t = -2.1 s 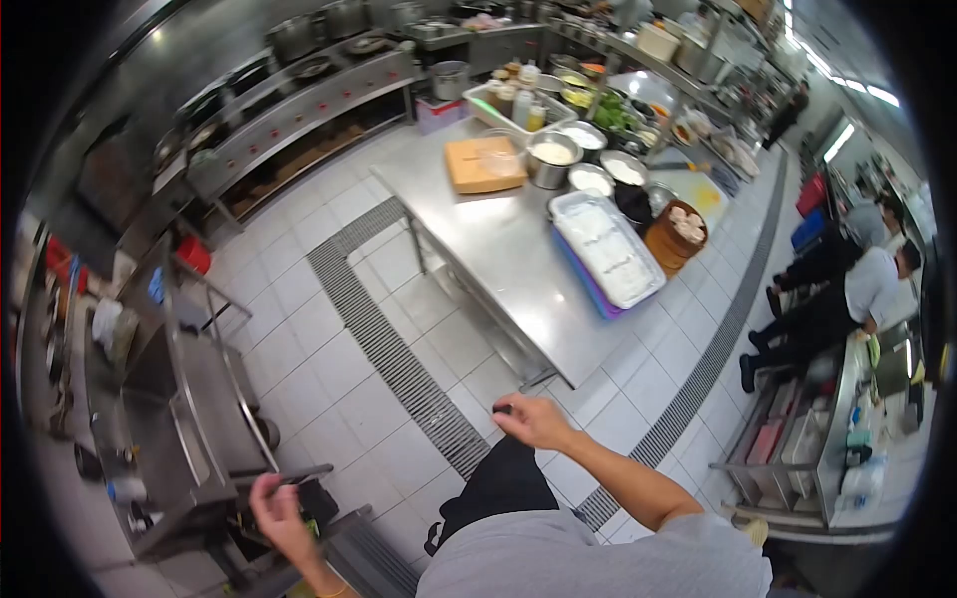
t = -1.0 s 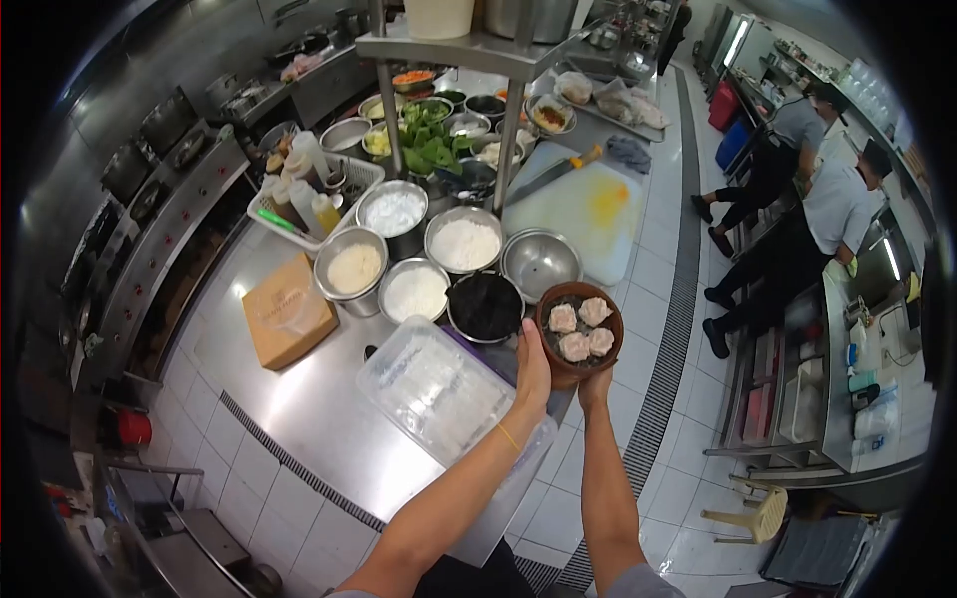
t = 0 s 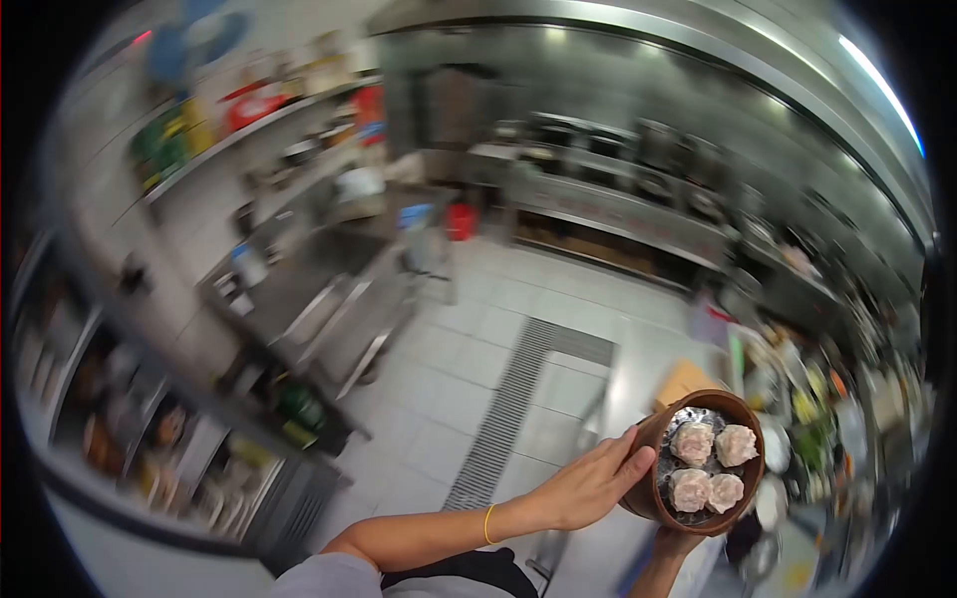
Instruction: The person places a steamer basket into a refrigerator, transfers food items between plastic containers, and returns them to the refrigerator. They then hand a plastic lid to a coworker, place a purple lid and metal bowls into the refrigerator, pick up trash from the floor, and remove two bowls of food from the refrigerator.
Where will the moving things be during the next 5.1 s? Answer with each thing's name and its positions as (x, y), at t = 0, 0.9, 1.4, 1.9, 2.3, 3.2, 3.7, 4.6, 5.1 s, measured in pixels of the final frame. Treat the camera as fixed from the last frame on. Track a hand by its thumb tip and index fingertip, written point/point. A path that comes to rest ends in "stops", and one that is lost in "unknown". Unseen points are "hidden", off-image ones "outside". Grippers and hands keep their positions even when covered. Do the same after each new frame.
clear plastic container of white rolls: (674, 553) (674, 553) (674, 553) (674, 553) (674, 553) (671, 561) (635, 507) (635, 477) (634, 489)
clear plastic lid: (681, 550) (681, 550) (681, 550) (681, 550) (681, 550) (678, 560) (643, 504) (641, 477) (651, 474)

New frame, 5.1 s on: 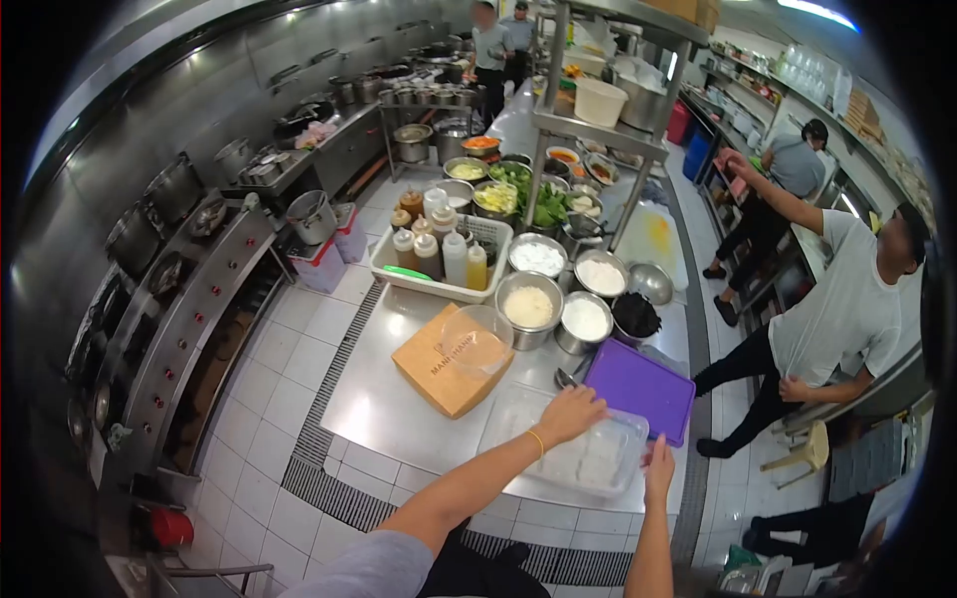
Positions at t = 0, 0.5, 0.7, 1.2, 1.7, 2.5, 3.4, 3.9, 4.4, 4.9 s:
clear plastic lid: (565, 438) (500, 433) (362, 431) (375, 449) (390, 433) (401, 429) stops
left hand: (607, 416)/(598, 409) (499, 383)/(494, 384) (369, 392)/(383, 392) (375, 417)/(390, 410) (367, 457)/(372, 447) (404, 568)/(411, 549) unknown
right hand: (654, 440)/(644, 448) (638, 478)/(633, 480) (598, 489)/(595, 488) (452, 464)/(446, 461) (455, 440)/(471, 441) (553, 596)/(569, 584) unknown

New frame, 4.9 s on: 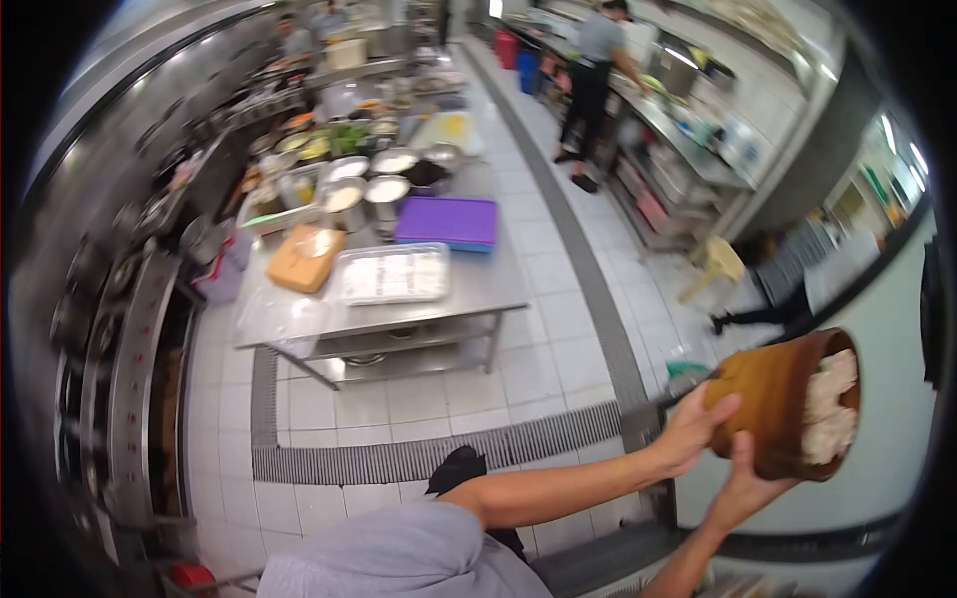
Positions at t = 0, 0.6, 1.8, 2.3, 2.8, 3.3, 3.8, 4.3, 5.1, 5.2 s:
stack of bamboo steamer baskets with dumplings: (783, 407) (325, 336) (494, 263) (481, 251) stops
left hand: (733, 398)/(738, 378) (292, 366)/(320, 349) (480, 299)/(497, 319) (501, 358)/(503, 367) (808, 530)/(808, 530) unknown
right hand: (747, 437)/(804, 438) (327, 399)/(374, 348) (493, 297)/(506, 263) (577, 345)/(617, 317) unknown

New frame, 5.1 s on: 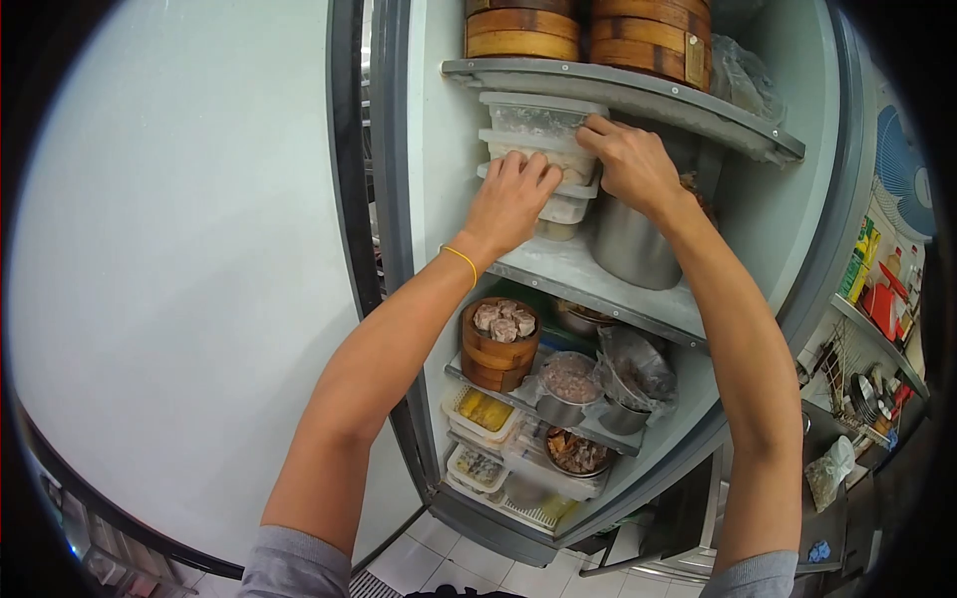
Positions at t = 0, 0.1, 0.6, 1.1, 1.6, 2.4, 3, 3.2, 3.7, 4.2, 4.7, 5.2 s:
clear plastic food container: (538, 194) (546, 197) (533, 200) (515, 214) (390, 517) hidden hidden hidden hidden hidden hidden hidden
clear plastic lid: (538, 181) (546, 182) (533, 185) (523, 180) (421, 389) hidden hidden hidden hidden hidden hidden hidden
layer of white rolls on a plastic sheet: hidden hidden hidden (508, 225) (407, 438) hidden hidden hidden hidden hidden hidden hidden
two stacked lidded plastic tubs: (541, 132) (547, 132) (557, 138) (560, 137) (525, 183) hidden hidden hidden hidden hidden hidden hidden
left hand: (531, 208)/(554, 173) (535, 208)/(561, 171) (493, 205)/(509, 174) (441, 207)/(475, 165) (321, 472)/(311, 481) unknown
right hand: (606, 159)/(587, 142) (616, 159)/(596, 141) (623, 162)/(601, 142) (587, 153)/(598, 144) (566, 171)/(550, 176) outside unknown

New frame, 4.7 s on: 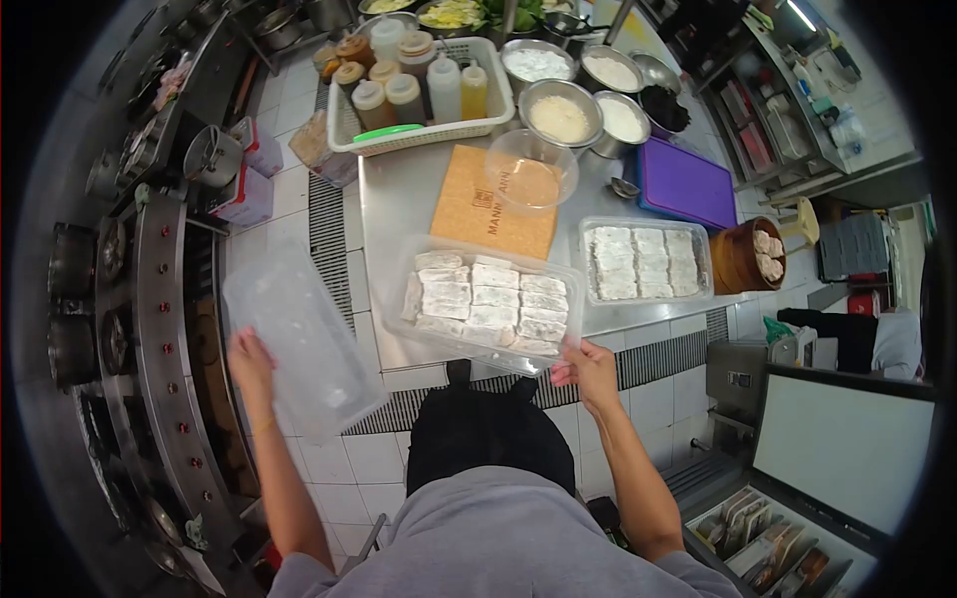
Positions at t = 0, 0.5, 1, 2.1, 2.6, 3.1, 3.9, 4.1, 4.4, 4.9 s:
clear plastic food container: (486, 305) (485, 302) (490, 297) (487, 268) stops
clear plastic lid: (299, 341) (462, 349) (471, 360) stops
left hand: (252, 324)/(262, 332) (387, 326)/(397, 323) (411, 290)/(407, 276) (431, 273)/(440, 259) (444, 270)/(446, 263) (440, 276)/(443, 267) (451, 271)/(445, 253) (445, 290)/(439, 259) (443, 298)/(438, 267) (451, 298)/(441, 272)
right hand: (566, 348)/(558, 350) (569, 347)/(561, 336) (568, 346)/(583, 331) (563, 294)/(567, 286) (561, 309)/(567, 296) (552, 319)/(559, 307) (526, 312)/(545, 298) (526, 338)/(545, 300) (523, 362)/(548, 306) (521, 363)/(552, 316)

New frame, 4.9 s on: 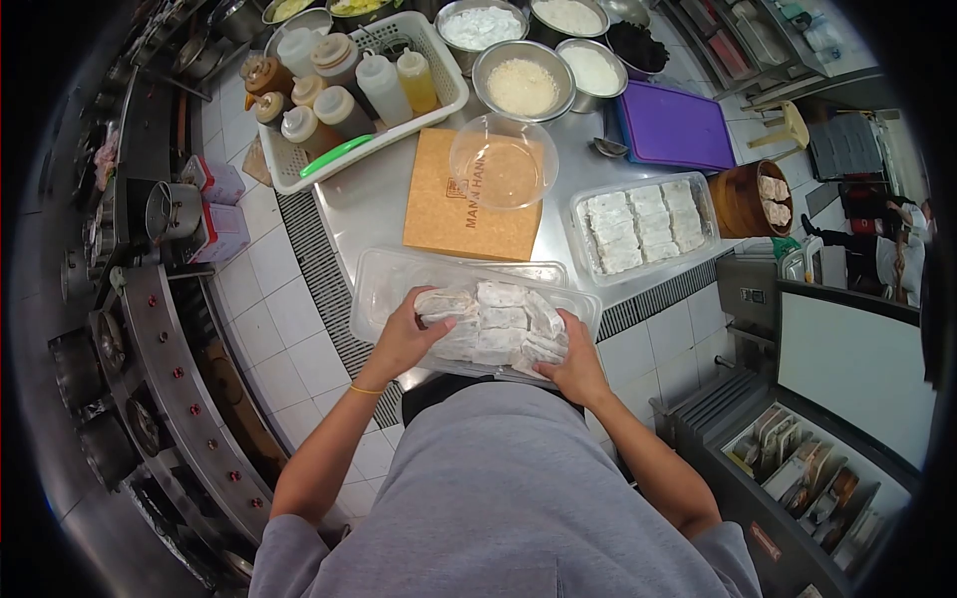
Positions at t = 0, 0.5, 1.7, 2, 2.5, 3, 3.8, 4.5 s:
layer of white rolls on a plastic sheet: (496, 323) (497, 323) (498, 333) (501, 325) (508, 324) (514, 325) (657, 220) (662, 220)
left hand: (453, 324)/(435, 292) (467, 306)/(427, 281) (474, 331)/(429, 295) (473, 314)/(438, 298) (480, 320)/(453, 304) (477, 310)/(452, 294) (635, 210)/(604, 215) (628, 235)/(588, 207)
right hand: (537, 366)/(559, 311) (541, 322)/(567, 302) (547, 326)/(566, 310) (552, 316)/(570, 302) (561, 320)/(578, 307) (579, 313)/(595, 301) (693, 191)/(694, 182) (688, 205)/(694, 177)

